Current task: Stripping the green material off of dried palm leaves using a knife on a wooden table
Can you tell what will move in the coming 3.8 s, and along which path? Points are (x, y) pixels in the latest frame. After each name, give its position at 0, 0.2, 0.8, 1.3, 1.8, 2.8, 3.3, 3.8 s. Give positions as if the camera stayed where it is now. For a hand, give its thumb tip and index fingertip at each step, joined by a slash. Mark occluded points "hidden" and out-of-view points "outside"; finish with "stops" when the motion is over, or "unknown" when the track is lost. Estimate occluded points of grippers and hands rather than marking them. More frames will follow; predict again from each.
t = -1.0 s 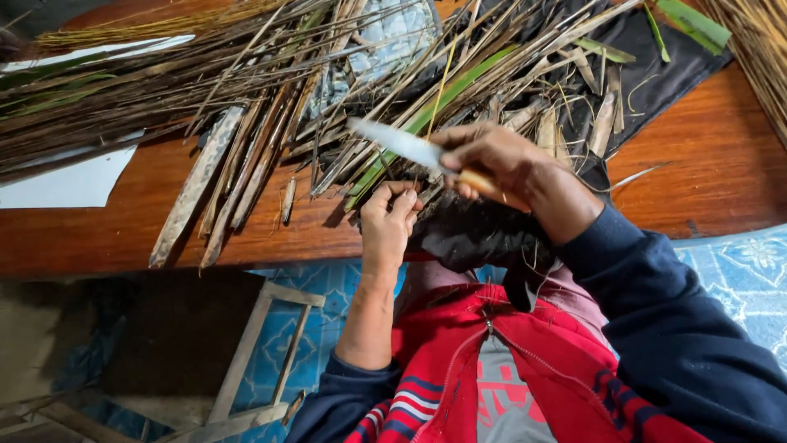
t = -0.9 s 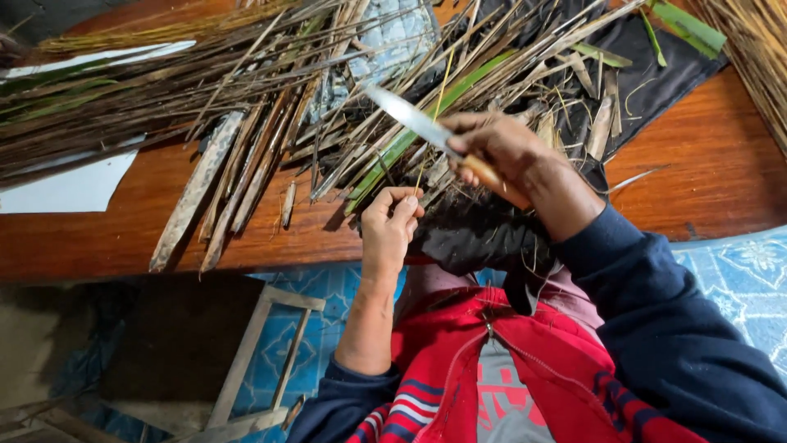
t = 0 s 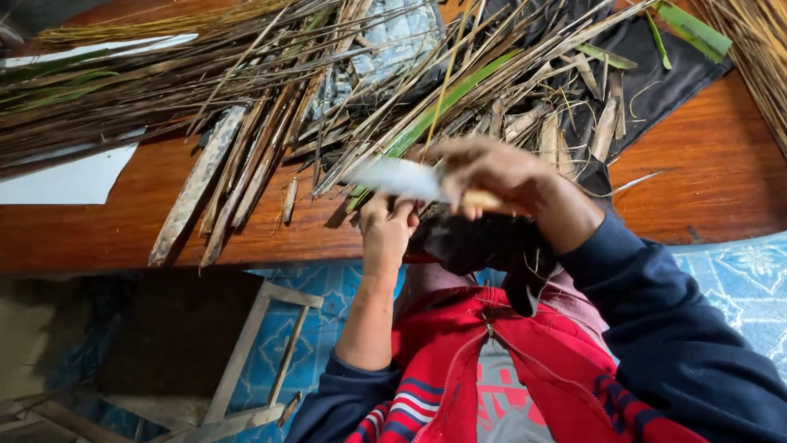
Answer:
knife with orange handle: (437, 187) (449, 131) (461, 134) (467, 148) stops
thin yellow palm leaf rib: (445, 81) (443, 77) (321, 84) (282, 268) (491, 32) hidden hidden hidden
left hand: (415, 198)/(420, 203) (403, 196)/(411, 193) (355, 191)/(357, 185) (360, 171)/(364, 169) (435, 183)/(411, 153) (536, 232)/(544, 218) (534, 240)/(544, 227) (533, 236)/(543, 226)
right hand: (451, 182)/(418, 163) (461, 135)/(442, 114) (456, 138)/(453, 112) (466, 114)/(452, 73) (486, 88)/(475, 87) outside outside outside

